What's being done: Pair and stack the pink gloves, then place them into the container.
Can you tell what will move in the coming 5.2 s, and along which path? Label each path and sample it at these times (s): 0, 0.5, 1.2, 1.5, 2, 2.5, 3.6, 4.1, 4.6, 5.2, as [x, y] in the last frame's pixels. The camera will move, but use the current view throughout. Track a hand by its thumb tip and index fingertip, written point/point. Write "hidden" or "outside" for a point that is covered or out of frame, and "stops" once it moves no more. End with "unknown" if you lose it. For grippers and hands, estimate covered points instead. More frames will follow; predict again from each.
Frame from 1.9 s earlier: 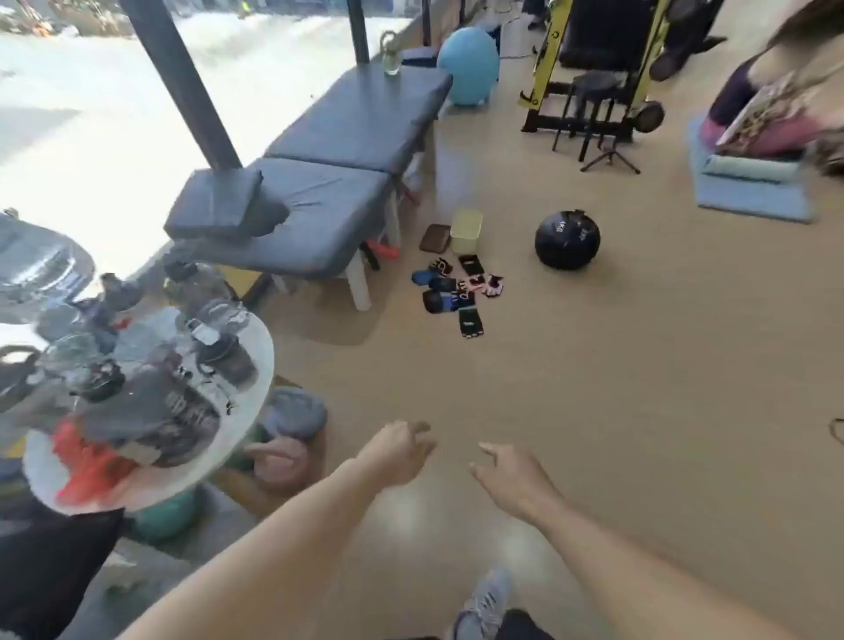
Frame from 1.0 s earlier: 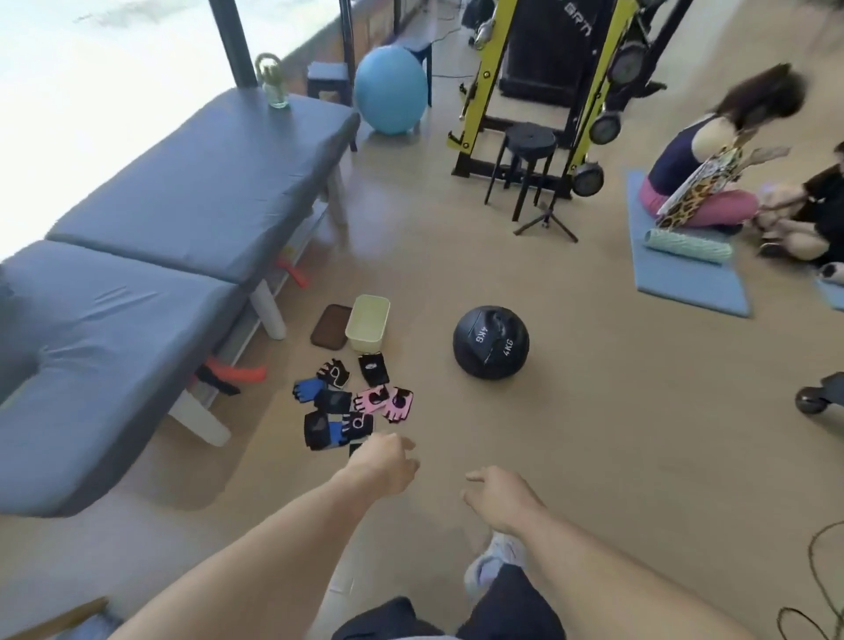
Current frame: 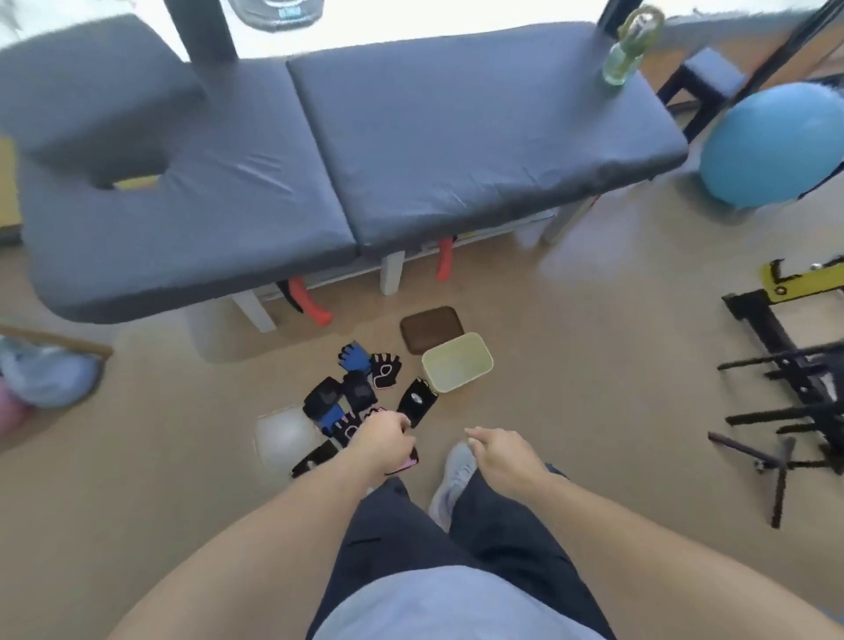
pink fingerless glove: [410, 458] [407, 456] [402, 453] [392, 462] [384, 442] [386, 430] [385, 440] [384, 445] [405, 408] [430, 389]
pink fingerless glove: [373, 412] [373, 412] [384, 424] [380, 427] [381, 415] [416, 379] [378, 423] [380, 426] [424, 404] [435, 383]
left hand: [409, 438]/[407, 432] [437, 396]/[433, 390] [403, 446]/[388, 443] [398, 448]/[391, 472] [396, 437]/[390, 442] [401, 420]/[397, 427] [386, 445]/[379, 450] [384, 460]/[379, 455] [408, 404]/[421, 401] [430, 391]/[436, 385]
right hand: [476, 437]/[469, 429] [465, 366]/[462, 379] [398, 419]/[393, 415] [389, 425]/[388, 410] [392, 414]/[399, 411] [417, 380]/[416, 375] [397, 393]/[391, 387] [394, 415]/[393, 418] [427, 398]/[431, 396] [437, 376]/[436, 375]

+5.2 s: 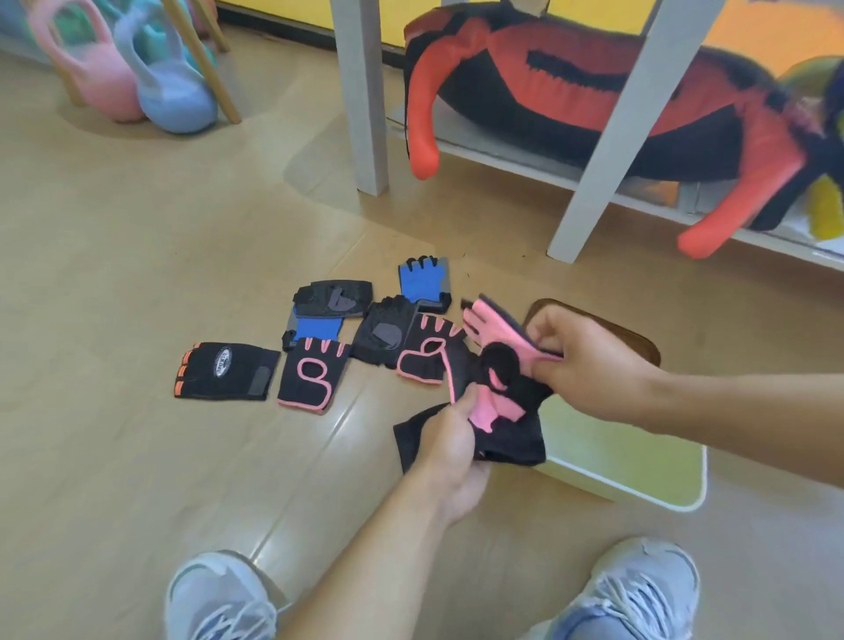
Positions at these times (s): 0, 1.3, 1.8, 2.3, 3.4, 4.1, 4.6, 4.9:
pink fingerless glove: [505, 354] [532, 430] [541, 460] [542, 461] [576, 430] [542, 438] [551, 440] [563, 434]
left hand: [481, 388]/[507, 392] [511, 421]/[522, 392] [526, 403]/[513, 444] [528, 422]/[530, 441] [523, 418]/[515, 380] [517, 448]/[507, 400] [479, 455]/[462, 426] [443, 480]/[428, 448]
right hand: [525, 359]/[527, 347] [525, 407]/[521, 384] [515, 408]/[518, 384] [526, 381]/[539, 388] [577, 421]/[573, 414] [567, 444]/[544, 429] [561, 414]/[543, 431] [503, 368]/[487, 380]

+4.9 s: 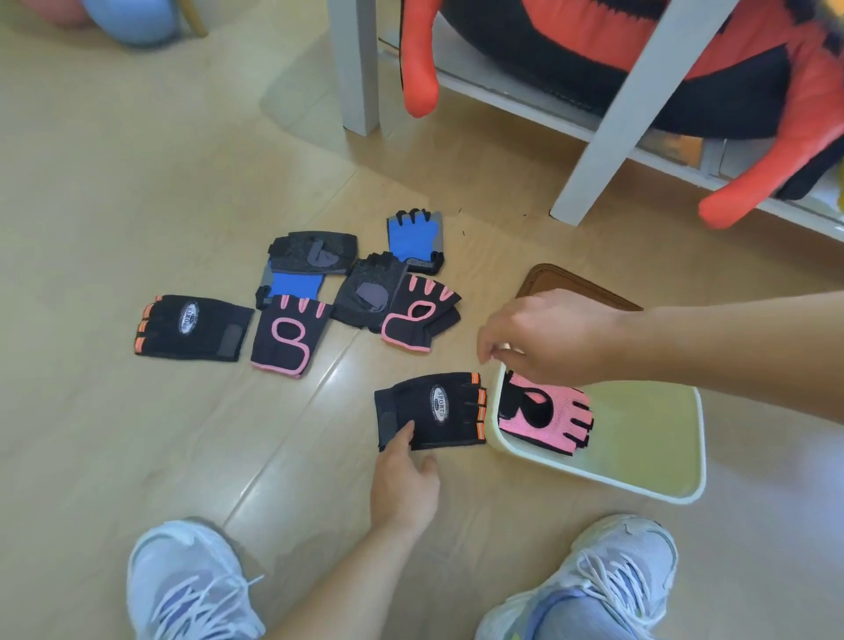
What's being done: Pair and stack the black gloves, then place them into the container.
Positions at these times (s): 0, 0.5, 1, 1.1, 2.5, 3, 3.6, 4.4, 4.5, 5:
black glove with orange fingertips: [431, 410] [410, 419] [394, 422] [380, 419] [462, 409] [502, 398] [499, 418] [508, 419] stops
left hand: [425, 454]/[411, 420] [359, 409]/[356, 388] [260, 364]/[252, 334] [244, 357]/[250, 348] [425, 351]/[430, 363] [440, 363]/[483, 363] [466, 372]/[482, 368] [477, 379]/[494, 374] [477, 381]/[493, 376] [464, 395]/[483, 388]
right hand: [498, 344]/[479, 355] [434, 403]/[415, 371] [403, 401]/[399, 384] [387, 398]/[385, 379] [480, 376]/[455, 356] [497, 349]/[498, 348] [486, 371]/[486, 374] [495, 374]/[503, 375] [495, 374]/[503, 373] [507, 390]/[498, 385]

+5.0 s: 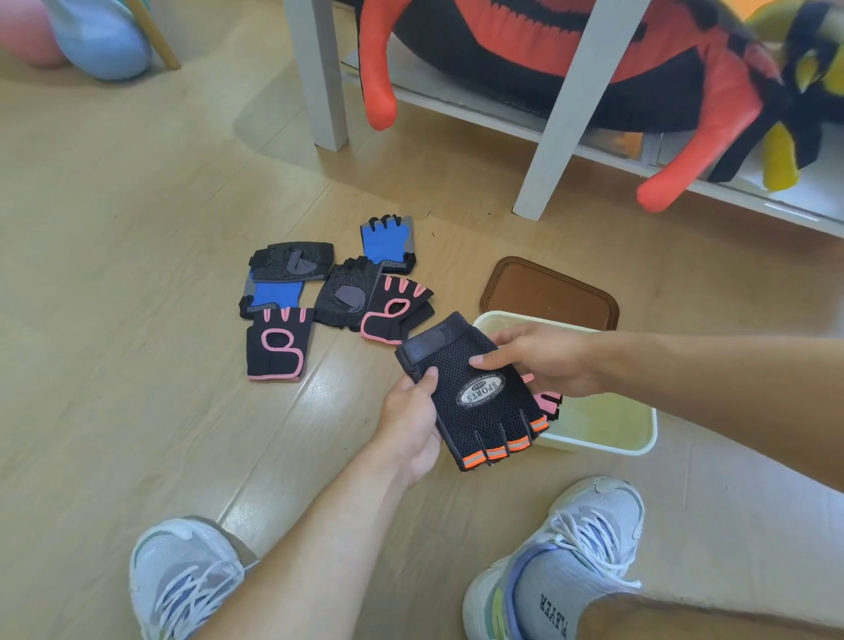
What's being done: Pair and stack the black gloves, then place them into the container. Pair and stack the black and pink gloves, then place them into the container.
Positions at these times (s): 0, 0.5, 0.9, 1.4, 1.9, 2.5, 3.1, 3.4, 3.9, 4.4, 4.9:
black glove with orange fingertips: [471, 391] [542, 349] [531, 392] [519, 402] stops
black glove with pink trim: [396, 309] [396, 309] [396, 309] [396, 309] [396, 309] [391, 312] [396, 355] [389, 379] [389, 384] [376, 342] [429, 344]
black glove with pink trim: [278, 343] [278, 343] [278, 343] [278, 343] [278, 343] [279, 340] [291, 360] [304, 380] [320, 384] [326, 354] [404, 303]
left hand: [435, 373]/[452, 367] [480, 399]/[458, 355] [491, 425]/[463, 355] [497, 424]/[465, 353] [482, 412]/[443, 350] [322, 377]/[312, 352] [319, 384]/[292, 370] [320, 398]/[277, 385] [306, 413]/[295, 401] [323, 355]/[304, 353] [374, 295]/[427, 308]
right hand: [472, 364]/[466, 363] [547, 343]/[538, 334] [532, 372]/[517, 368] [523, 383]/[501, 363] [532, 381]/[528, 383] [389, 279]/[387, 282] [381, 350]/[384, 343] [383, 382]/[401, 346] [384, 387]/[412, 361] [394, 315]/[364, 286] [452, 326]/[434, 317]

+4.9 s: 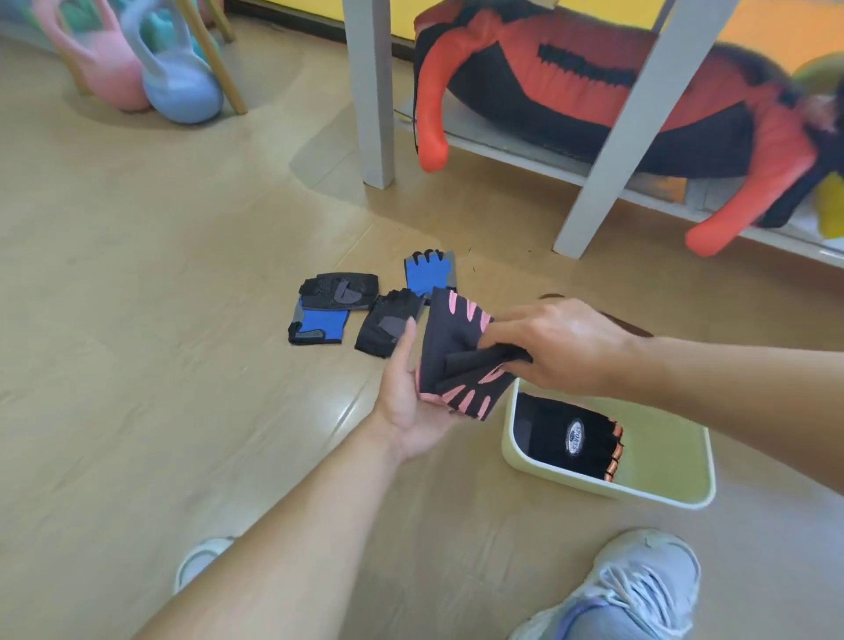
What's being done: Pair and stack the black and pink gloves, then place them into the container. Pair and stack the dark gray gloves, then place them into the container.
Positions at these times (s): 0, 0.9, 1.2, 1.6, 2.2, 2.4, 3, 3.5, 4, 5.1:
black glove with pink trim: [475, 379] [488, 345] [491, 361] [484, 368] [488, 364] [498, 373] [582, 389] [567, 437] [561, 441] [577, 447]
black glove with pink trim: [451, 337] [447, 379] hidden hidden hidden hidden hidden hidden hidden hidden
left hand: [429, 329]/[478, 345] [466, 395]/[468, 366] [464, 379]/[484, 356] [481, 362]/[480, 354] [475, 345]/[493, 354] [477, 352]/[483, 360] [533, 407]/[513, 363] [574, 482]/[516, 368] [578, 479]/[515, 368] [355, 335]/[351, 306]
right hand: [506, 364]/[487, 354] [503, 345]/[500, 334] [509, 357]/[502, 357] [510, 364]/[507, 361] [508, 351]/[504, 360] [506, 366]/[513, 362] [585, 387]/[585, 379] [558, 427]/[556, 421] [580, 437]/[566, 431] [404, 330]/[400, 337]

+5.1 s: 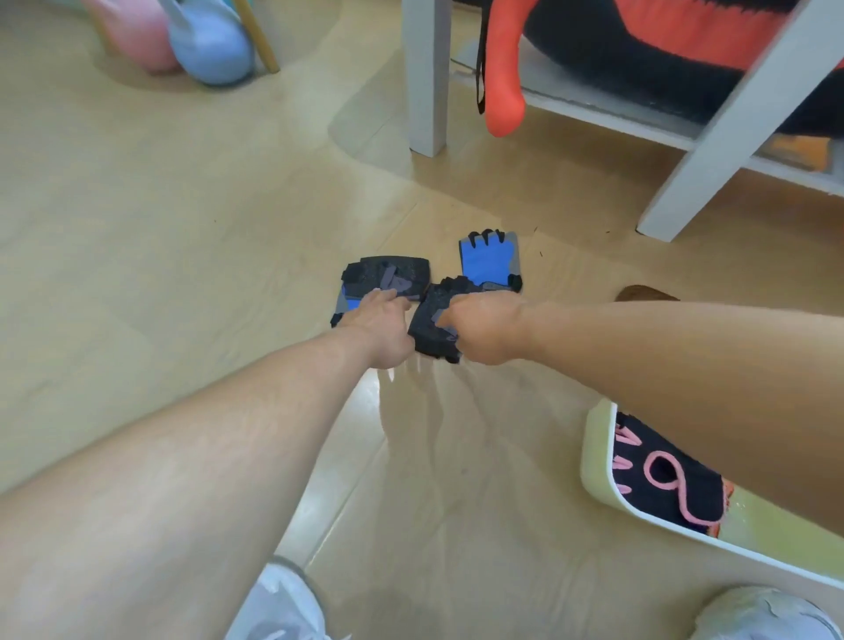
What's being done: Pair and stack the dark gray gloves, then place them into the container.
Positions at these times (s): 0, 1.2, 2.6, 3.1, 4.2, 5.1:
dark gray fingerless glove: [438, 321] [511, 306] [639, 465] [603, 425] [658, 470] [654, 466]
dark gray fingerless glove: [386, 277] [421, 263] [566, 403] hidden hidden hidden
left hand: [407, 335]/[402, 299] [406, 237]/[391, 219] [556, 382]/[577, 376] [565, 370]/[602, 388] [654, 443]/[653, 417] [621, 448]/[613, 391]
right hand: [468, 333]/[462, 340] [530, 284]/[519, 274] [643, 419]/[634, 420] [629, 382]/[633, 385] [690, 453]/[689, 425] [686, 453]/[671, 427]

